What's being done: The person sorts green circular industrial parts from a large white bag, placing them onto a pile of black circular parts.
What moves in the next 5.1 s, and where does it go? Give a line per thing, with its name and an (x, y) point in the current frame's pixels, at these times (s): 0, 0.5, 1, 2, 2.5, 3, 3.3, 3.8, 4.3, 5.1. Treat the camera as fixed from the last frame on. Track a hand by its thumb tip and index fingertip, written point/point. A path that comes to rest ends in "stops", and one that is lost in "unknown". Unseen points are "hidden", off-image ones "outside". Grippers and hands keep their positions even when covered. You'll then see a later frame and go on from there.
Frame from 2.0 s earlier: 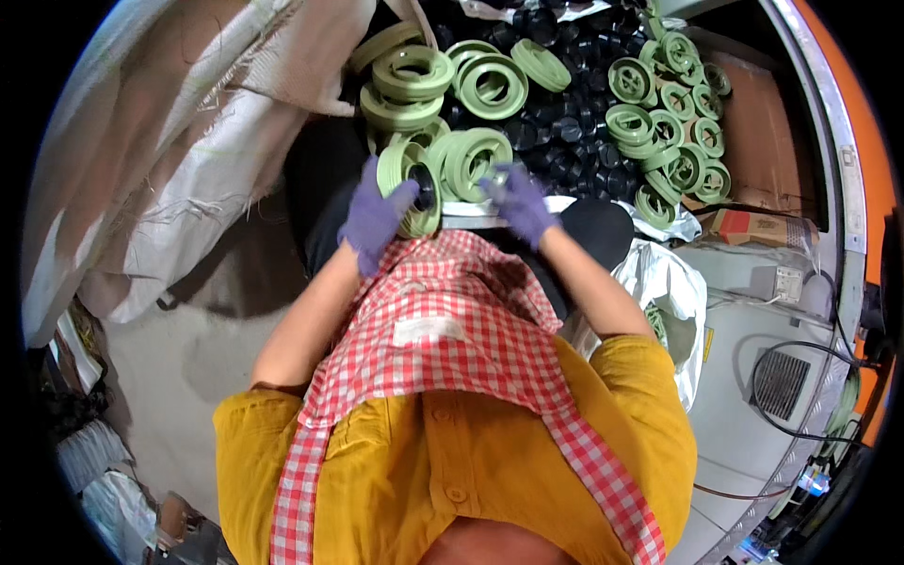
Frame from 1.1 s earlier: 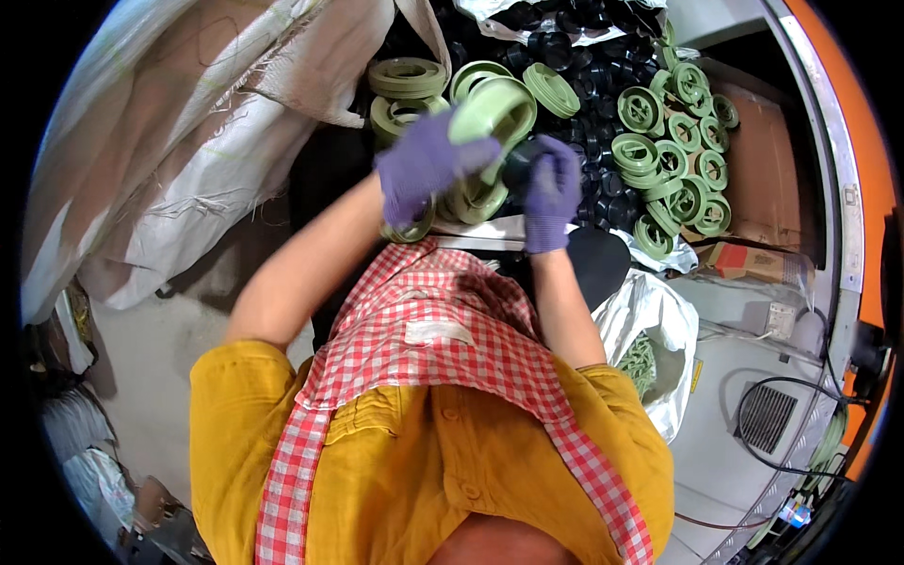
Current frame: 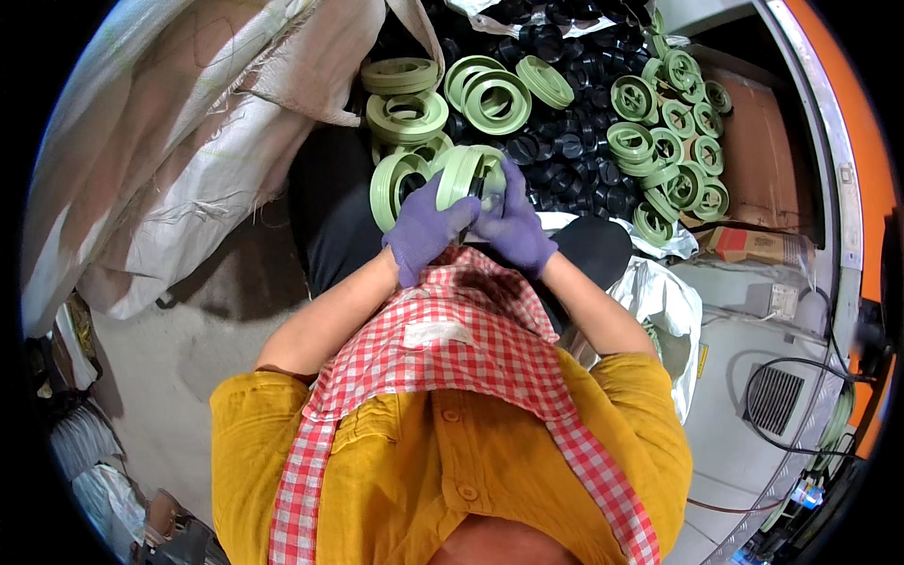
green plastic ring: (459, 181) (422, 204) stops
green plastic ring: (398, 75) (395, 70) (479, 110) (460, 174) (449, 230) stops
green plastic ring: (407, 113) (407, 113) (407, 113) (407, 113) (407, 113) (435, 78) (474, 199) (481, 207) (490, 184) (505, 175)
black plastic cap: (477, 185) (434, 215) (434, 215) hidden hidden hidden hidden hidden hidden hidden
black plastic cap: hidden hidden (519, 143) (477, 180) (463, 228) stops
black plastic cap: hidden hidden hidden hidden hidden (551, 133) (494, 208) (499, 217) (510, 191) (517, 180)
left hand: (472, 203)/(465, 178) (427, 118)/(432, 84) (470, 138)/(471, 108) (474, 204)/(462, 166) (447, 164)/(438, 136) (453, 115)/(446, 84) (495, 183)/(504, 174) (495, 209)/(501, 200) (499, 219)/(493, 173) (487, 142)/(488, 127)
right hand: (480, 201)/(469, 205) (523, 149)/(531, 139) (542, 131)/(543, 118) (496, 196)/(500, 185) (524, 167)/(533, 142) (536, 133)/(556, 119) (500, 222)/(490, 203) (501, 227)/(495, 185) (516, 205)/(506, 179) (547, 165)/(556, 157)

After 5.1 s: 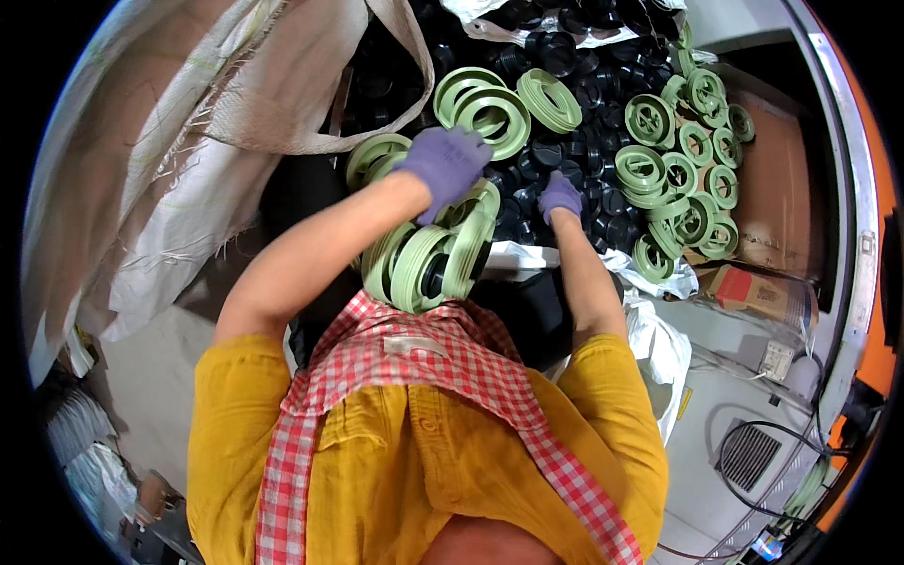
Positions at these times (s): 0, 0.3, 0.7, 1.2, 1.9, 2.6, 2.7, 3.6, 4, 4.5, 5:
green plastic ring: (371, 257) (371, 257) (371, 257) (371, 257) (371, 257) (371, 257) (371, 257) (371, 257) (389, 292) (123, 176) hidden
green plastic ring: (387, 261) (387, 261) (387, 261) (387, 261) (387, 261) (387, 261) (387, 261) (387, 261) (414, 285) (198, 150) hidden
green plastic ring: (421, 267) (421, 267) (421, 267) (421, 267) (421, 267) (421, 267) (421, 267) (421, 267) (442, 276) (383, 122) hidden
green plastic ring: (470, 254) (470, 254) (470, 254) hidden hidden hidden hidden hidden (467, 284) (494, 162) hidden
green plastic ring: (492, 123) (482, 114) (469, 114) (497, 232) (488, 265) (498, 263) (500, 258) (474, 275) (487, 299) (590, 267) hidden
black plastic cap: hidden (558, 190) (556, 195) (545, 218) (516, 275) (522, 266) (525, 262) hidden hidden hidden hidden
left hand: (473, 173)/(475, 155) (464, 143)/(485, 128) (452, 97)/(467, 62) (507, 289)/(511, 210) (504, 300)/(519, 258) (518, 300)/(518, 234) (513, 296)/(519, 242) (470, 240)/(467, 200) (419, 242)/(411, 229) (285, 416)/(130, 93) (324, 127)/(313, 99)
right hand: (544, 189)/(555, 179) (568, 183)/(573, 177) (561, 191)/(566, 176) (500, 232)/(496, 199) (498, 292)/(504, 251) (547, 257)/(539, 242) (531, 276)/(556, 234) (485, 275)/(494, 248) (467, 303)/(473, 284) outside (524, 93)/(532, 80)

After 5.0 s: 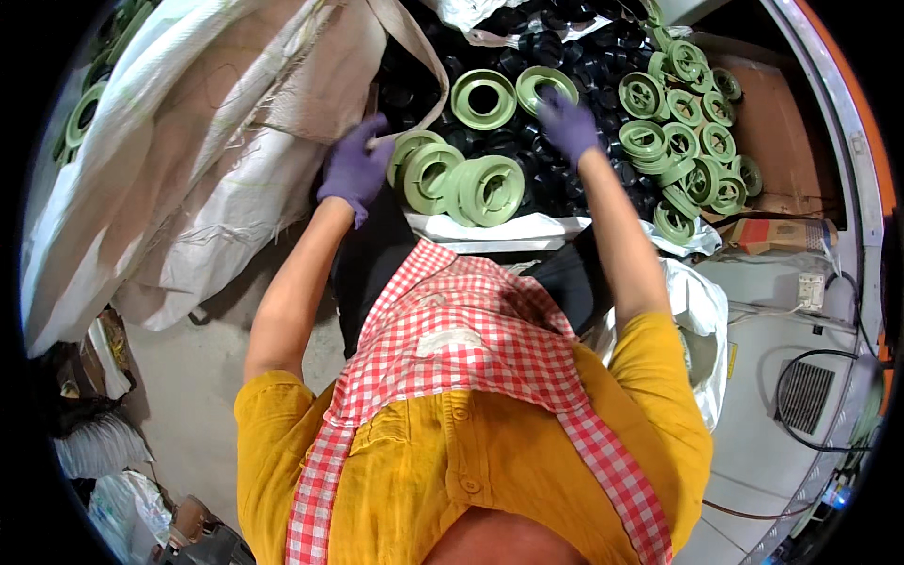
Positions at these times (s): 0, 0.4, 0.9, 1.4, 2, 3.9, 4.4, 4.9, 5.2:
green plastic ring: (410, 153) (424, 151) (404, 119) (448, 197) (443, 230) (396, 118) stops
green plastic ring: (434, 177) (434, 177) (434, 177) (434, 177) (434, 177) (464, 181) (466, 178) (463, 189) (464, 188)
black plastic cap: hidden hidden (590, 156) (472, 201) (464, 238) hidden hidden hidden hidden
left hand: (391, 137)/(378, 118) (406, 154)/(400, 146) (382, 123)/(369, 102) (465, 229)/(434, 165) (464, 238)/(472, 213) (479, 209)/(469, 174) (482, 211)/(462, 166) (478, 215)/(467, 181) (479, 214)/(470, 183)
right hand: (539, 104)/(544, 94) (509, 203)/(524, 187) (591, 154)/(591, 146) (470, 194)/(458, 174) (462, 251)/(459, 215) (506, 150)/(502, 151) (478, 184)/(487, 155) (489, 202)/(484, 177) (486, 208)/(494, 174)

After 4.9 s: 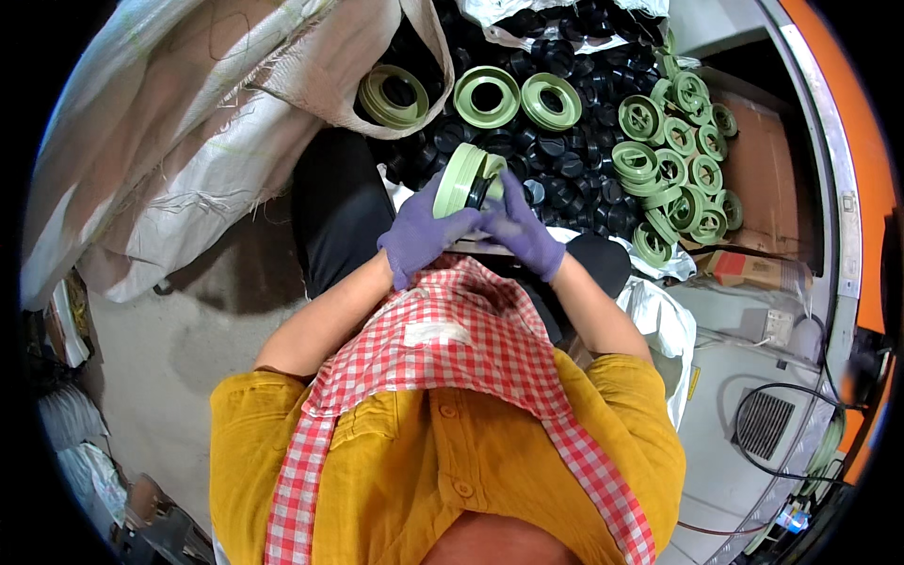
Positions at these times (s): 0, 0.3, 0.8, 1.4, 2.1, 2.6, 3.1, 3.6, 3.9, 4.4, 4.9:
green plastic ring: (459, 184) (460, 183) (405, 87) stops
green plastic ring: (492, 175) (492, 175) (492, 175) (505, 152) (474, 191) (455, 238) (474, 183) (468, 181) (459, 158) (418, 71) (418, 71)
green plastic ring: (460, 170) (460, 170) (460, 170) (460, 170) (460, 170) (460, 170) (460, 170) (460, 170) (460, 170) (472, 179) (486, 157)
black plastic cap: (477, 192) (478, 189) (414, 81) (414, 81) (414, 81) (414, 81) (414, 81) (414, 81) (414, 81) hidden hidden
black plastic cap: hidden hidden hidden (548, 176) (496, 198) (494, 195) (491, 193) (486, 188) (475, 162) (426, 64) (426, 64)
black plastic cap: hidden hidden hidden hidden hidden hidden hidden hidden hidden (550, 150) (529, 186)
left hand: (474, 215)/(464, 176) (474, 214)/(467, 178) (419, 116)/(396, 95) (511, 182)/(509, 153) (492, 203)/(489, 186) (474, 219)/(479, 213) (487, 208)/(475, 170) (481, 202)/(476, 177) (471, 172)/(467, 156) (465, 194)/(472, 181) (482, 183)/(482, 150)
right hand: (487, 202)/(482, 174) (480, 206)/(490, 171) (507, 152)/(517, 133) (555, 172)/(554, 161) (486, 217)/(489, 183) (479, 250)/(469, 243) (492, 223)/(475, 206) (494, 201)/(472, 205) (480, 210)/(483, 237) (535, 158)/(564, 139) (523, 181)/(537, 168)

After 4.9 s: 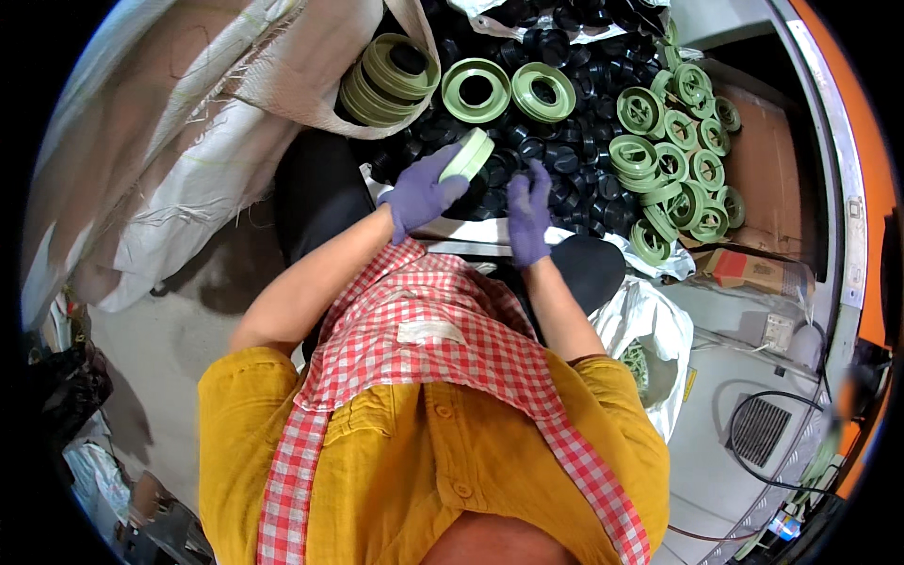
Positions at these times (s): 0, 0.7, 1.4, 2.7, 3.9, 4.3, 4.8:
green plastic ring: (466, 160) (461, 200) (444, 227) (460, 78) hidden hidden hidden
black plastic cap: (520, 184) (482, 209) (459, 242) (457, 85) hidden hidden hidden
left hand: (466, 183)/(467, 149) (474, 224)/(473, 189) (467, 231)/(475, 221) (460, 147)/(420, 85) unknown
right hand: (513, 178)/(528, 164) (466, 235)/(469, 192) (461, 249)/(449, 216) (477, 77)/(470, 62) unknown

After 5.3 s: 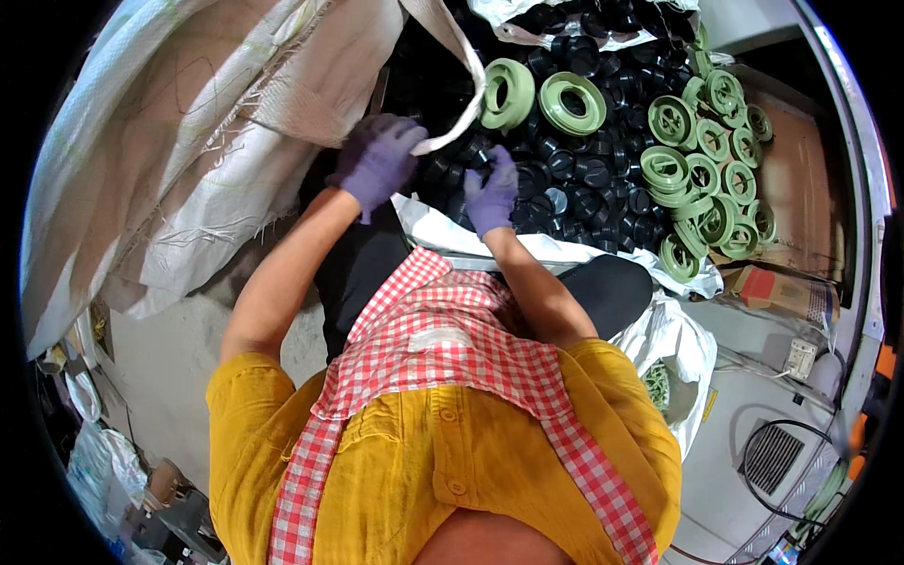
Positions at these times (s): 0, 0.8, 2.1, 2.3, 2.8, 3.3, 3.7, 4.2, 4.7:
green plastic ring: (506, 95) (515, 96) (490, 232) (488, 228) (485, 193) (461, 203) stops
green plastic ring: (572, 103) (572, 103) (572, 103) (572, 103) (572, 103) (495, 128) (457, 164) (484, 236) (485, 212)
black plastic cap: hidden (573, 196) (504, 242) (503, 237) (497, 196) hidden hidden hidden hidden
black plastic cap: hidden hidden hidden hidden hidden hidden (529, 191) (504, 244) (505, 214)
left hand: (418, 154)/(425, 134) (529, 121)/(522, 98) (507, 223)/(507, 216) (505, 227)/(508, 215) (490, 201)/(487, 184) (487, 163)/(494, 134) (463, 173)/(464, 163) (497, 227)/(506, 222) (497, 224)/(500, 208)
right hand: (467, 174)/(491, 147) (551, 198)/(558, 197) (504, 250)/(494, 225) (500, 249)/(498, 222) (531, 195)/(542, 182) (513, 165)/(517, 131) (511, 198)/(534, 173) (499, 254)/(492, 244) (494, 249)/(516, 187)

